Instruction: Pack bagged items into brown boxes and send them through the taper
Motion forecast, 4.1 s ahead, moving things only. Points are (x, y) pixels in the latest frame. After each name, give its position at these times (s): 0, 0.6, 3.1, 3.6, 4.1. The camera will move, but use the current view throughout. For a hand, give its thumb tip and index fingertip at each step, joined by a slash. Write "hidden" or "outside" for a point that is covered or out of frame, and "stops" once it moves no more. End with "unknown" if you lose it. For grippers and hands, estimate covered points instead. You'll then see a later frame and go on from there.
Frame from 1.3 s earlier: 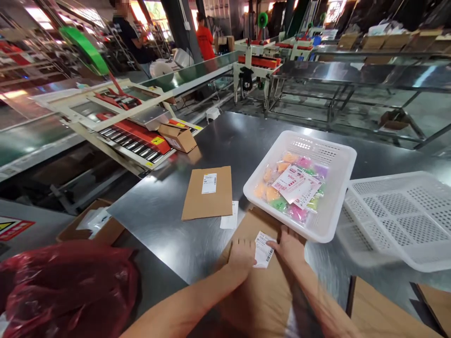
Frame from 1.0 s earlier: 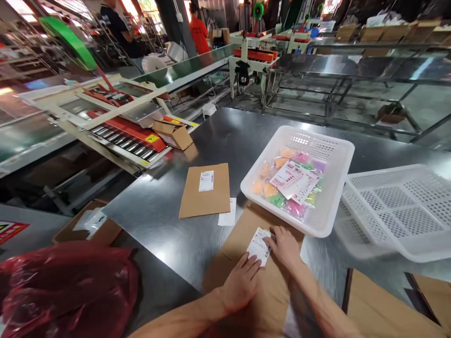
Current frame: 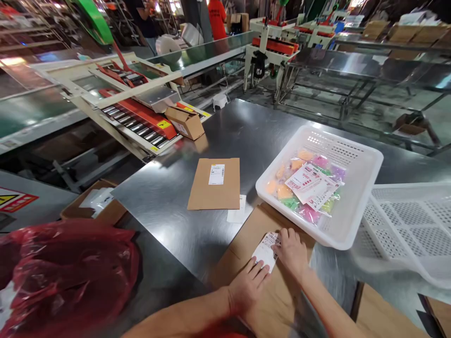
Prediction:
white shipping label: (266, 252) (259, 250) (219, 173) stops
large flat brown box: hidden hidden (278, 271) (270, 266) (270, 266)
small flat brown box: (388, 317) (388, 317) (388, 317) outside outside
left hand: (266, 289)/(270, 276) (259, 299)/(266, 274) unknown
right hand: (279, 243)/(280, 236) (258, 254)/(260, 238) (302, 334)/(314, 299) outside outside

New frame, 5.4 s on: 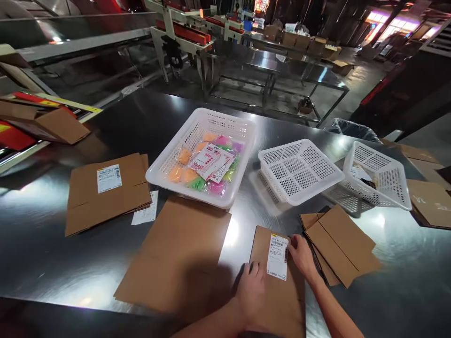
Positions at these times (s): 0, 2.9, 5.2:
white shipping label: (278, 256) (279, 262) (196, 236)
right hand: (290, 244)/(286, 240) (289, 249)/(282, 249) (203, 225)/(208, 207)

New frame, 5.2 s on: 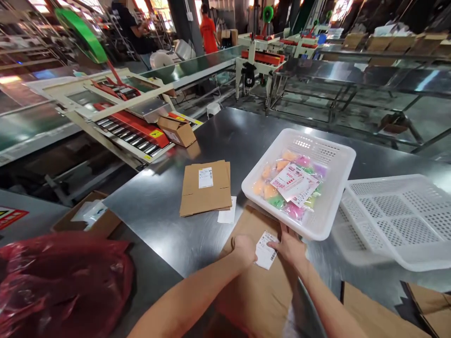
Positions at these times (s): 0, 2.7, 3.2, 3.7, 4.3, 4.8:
white shipping label: (266, 250) (200, 185) stops
small flat brown box: (377, 317) (377, 317) outside outside outside outside
right hand: (274, 242)/(280, 224) (305, 325)/(314, 293) outside outside (394, 327)/(377, 316) (396, 330)/(380, 317)

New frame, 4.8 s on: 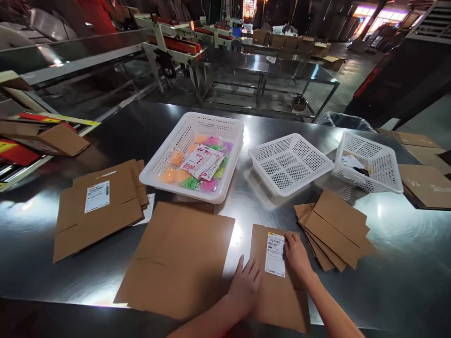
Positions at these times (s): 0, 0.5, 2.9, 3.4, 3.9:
white shipping label: (276, 254) (277, 255) (267, 279) (207, 249) (199, 244)
right hand: (288, 242)/(282, 240) (288, 239)/(287, 243) (278, 287)/(276, 294) (215, 236)/(220, 235) (209, 233)/(213, 224)

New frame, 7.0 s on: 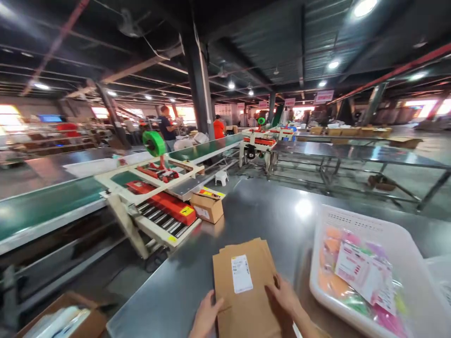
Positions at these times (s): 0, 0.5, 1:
white shipping label: (241, 273) (229, 258) hidden
large flat brown box: (245, 293) (224, 273) hidden
stack of labeled flat brown boxes: (245, 291) (224, 269) (223, 263)
left hand: (225, 296)/(223, 292) (209, 254)/(208, 257) (218, 269)/(222, 254)

